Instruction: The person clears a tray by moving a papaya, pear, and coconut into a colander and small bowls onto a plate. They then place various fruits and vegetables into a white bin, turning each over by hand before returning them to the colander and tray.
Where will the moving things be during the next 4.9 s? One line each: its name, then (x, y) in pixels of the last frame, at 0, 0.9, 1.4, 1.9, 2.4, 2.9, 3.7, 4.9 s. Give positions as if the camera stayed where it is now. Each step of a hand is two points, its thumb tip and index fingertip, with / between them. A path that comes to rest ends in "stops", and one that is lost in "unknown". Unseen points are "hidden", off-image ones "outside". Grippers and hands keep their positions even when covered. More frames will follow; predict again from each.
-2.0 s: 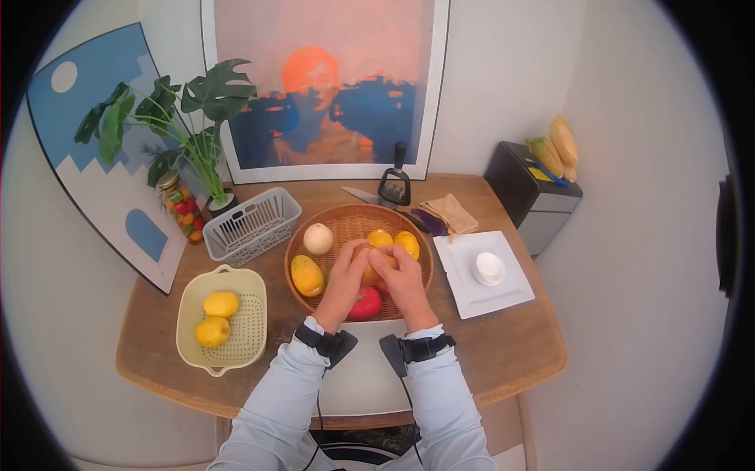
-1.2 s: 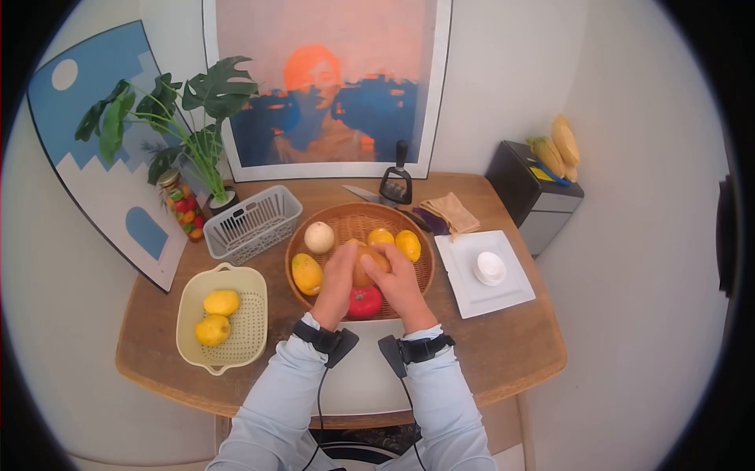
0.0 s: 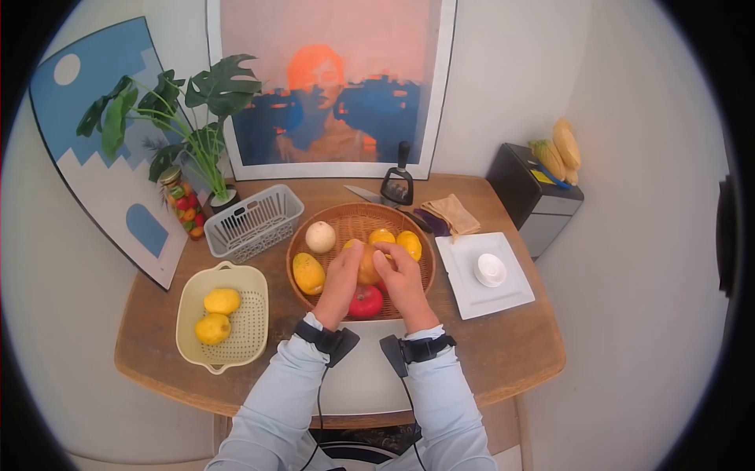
right hand: (375, 254)/(378, 248) (367, 258)/(378, 248) (372, 251)/(380, 239) (368, 256)/(380, 243) (365, 258)/(376, 242) (404, 241)/(387, 247) (393, 241)/(385, 260) (396, 241)/(389, 254)

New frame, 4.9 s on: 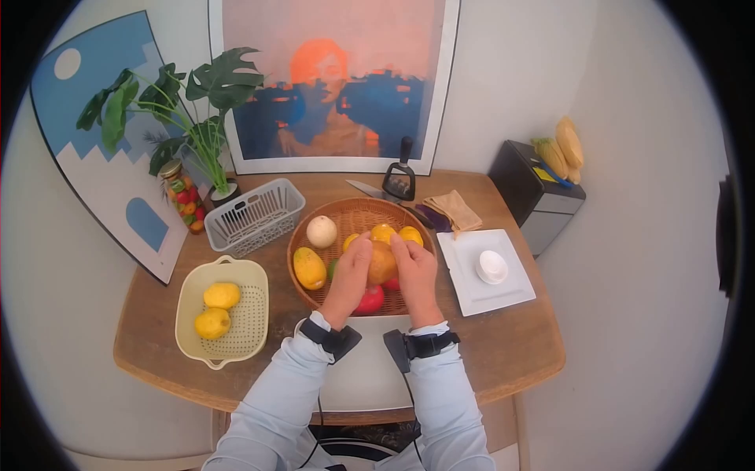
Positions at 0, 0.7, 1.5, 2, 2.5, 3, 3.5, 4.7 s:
right hand: (398, 236)/(391, 249) (397, 236)/(390, 252) (388, 240)/(385, 249) (387, 241)/(383, 243) (405, 233)/(388, 249) (388, 240)/(386, 246) (387, 242)/(385, 247) (379, 244)/(384, 248)

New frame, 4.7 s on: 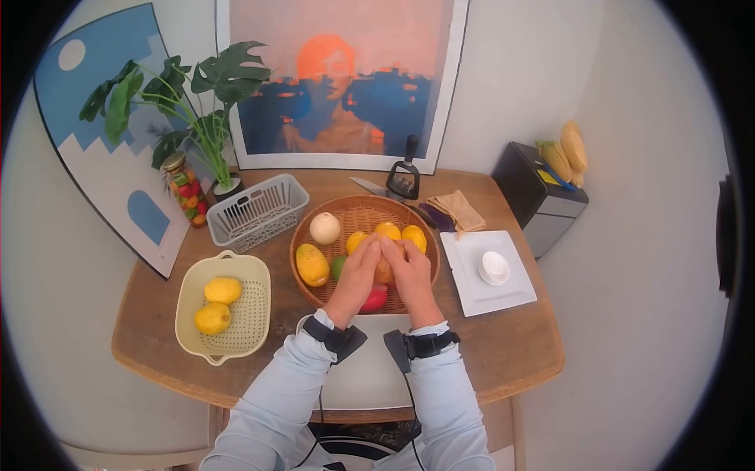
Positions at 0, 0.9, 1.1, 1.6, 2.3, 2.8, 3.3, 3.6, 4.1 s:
brown pear: (381, 261) (384, 260) (380, 253) (387, 258) (380, 262) (385, 333) (386, 372) (390, 360) (386, 370)
left hand: (371, 242)/(385, 245) (376, 243)/(382, 245) (368, 239)/(376, 239) (374, 242)/(386, 242) (367, 239)/(376, 246) (395, 311)/(390, 303) (375, 362)/(377, 352) (376, 368)/(372, 356) (383, 388)/(380, 369)
right hand: (384, 242)/(388, 246) (405, 233)/(394, 248) (394, 236)/(391, 244) (407, 235)/(399, 244) (368, 266)/(383, 246) (370, 346)/(389, 314) (386, 377)/(375, 350) (396, 365)/(394, 346) (384, 388)/(380, 371)

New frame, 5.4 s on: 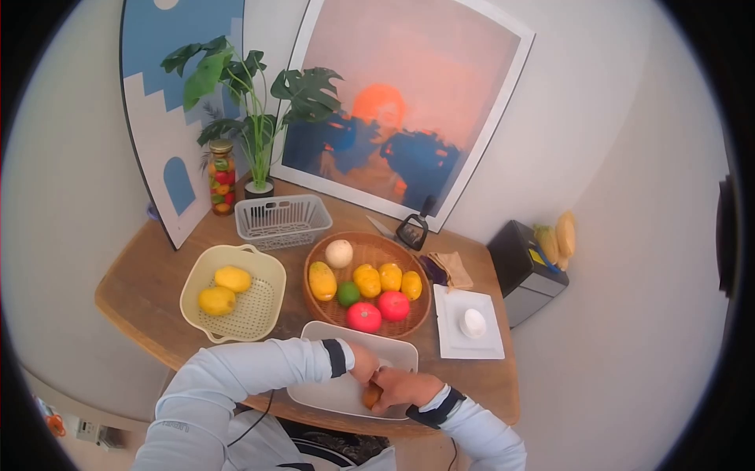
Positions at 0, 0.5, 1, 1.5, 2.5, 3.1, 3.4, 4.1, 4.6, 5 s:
brown pear: (373, 396) (365, 398) (414, 279) (392, 277) (394, 278) (370, 251) stops
yellow papaya: (216, 300) (216, 300) (216, 300) (216, 300) (216, 300) (216, 300) (216, 300) (219, 301) (248, 306) (354, 380)
left hand: (367, 387)/(364, 376) (362, 375)/(365, 370) (408, 264)/(410, 278) (384, 261)/(399, 264) (388, 260)/(400, 271) (382, 277)/(371, 270) (387, 281)/(383, 280) (227, 314)/(222, 300) (260, 322)/(262, 293) (355, 393)/(365, 371)
right hand: (376, 406)/(370, 384) (372, 414)/(357, 389) (408, 289)/(419, 262) (394, 282)/(404, 262) (387, 287)/(413, 262) (380, 293)/(381, 286) (386, 292)/(386, 289) (378, 286)/(376, 286) (382, 307)/(383, 305) (396, 355)/(399, 344)

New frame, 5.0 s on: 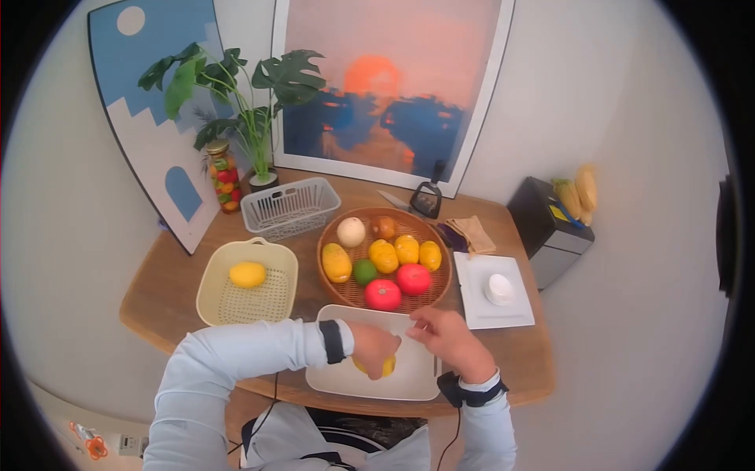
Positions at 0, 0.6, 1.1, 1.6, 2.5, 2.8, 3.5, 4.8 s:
yellow papaya: (375, 361) (366, 347) (364, 350) (393, 378) (376, 352) (372, 350) (374, 368) (386, 345)
left hand: (375, 376)/(385, 351) (370, 337)/(369, 333) (358, 341)/(361, 339) (371, 358)/(366, 352) (375, 370)/(376, 353) (381, 352)/(363, 344) (375, 382)/(369, 371) (391, 340)/(390, 335)
right hand: (412, 333)/(415, 321) (386, 363)/(383, 337) (359, 365)/(358, 342) (379, 379)/(372, 361) (393, 372)/(396, 355) (389, 369)/(395, 350) (379, 375)/(380, 354) (397, 343)/(398, 345)

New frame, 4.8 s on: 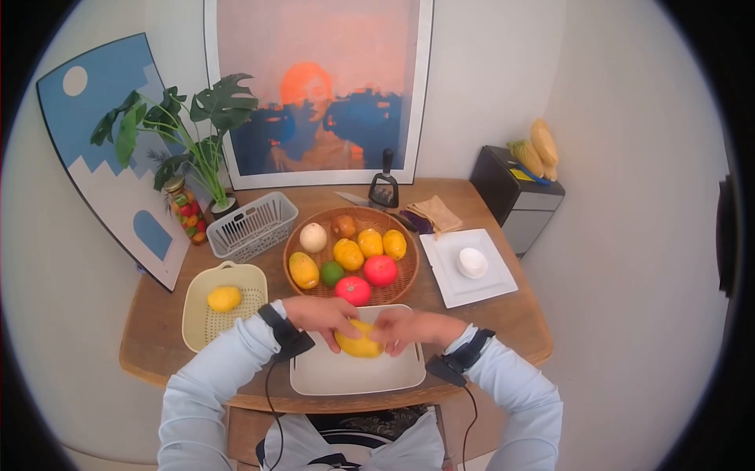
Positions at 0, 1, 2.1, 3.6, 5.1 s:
yellow papaya: (359, 339) (356, 249) (359, 257) (357, 253) (352, 250)
left hand: (360, 333)/(362, 329) (344, 229)/(359, 236) (351, 237)/(355, 244) (345, 233)/(358, 243) (346, 238)/(348, 237)
right hand: (368, 335)/(373, 337) (364, 230)/(365, 225) (364, 238)/(363, 241) stops

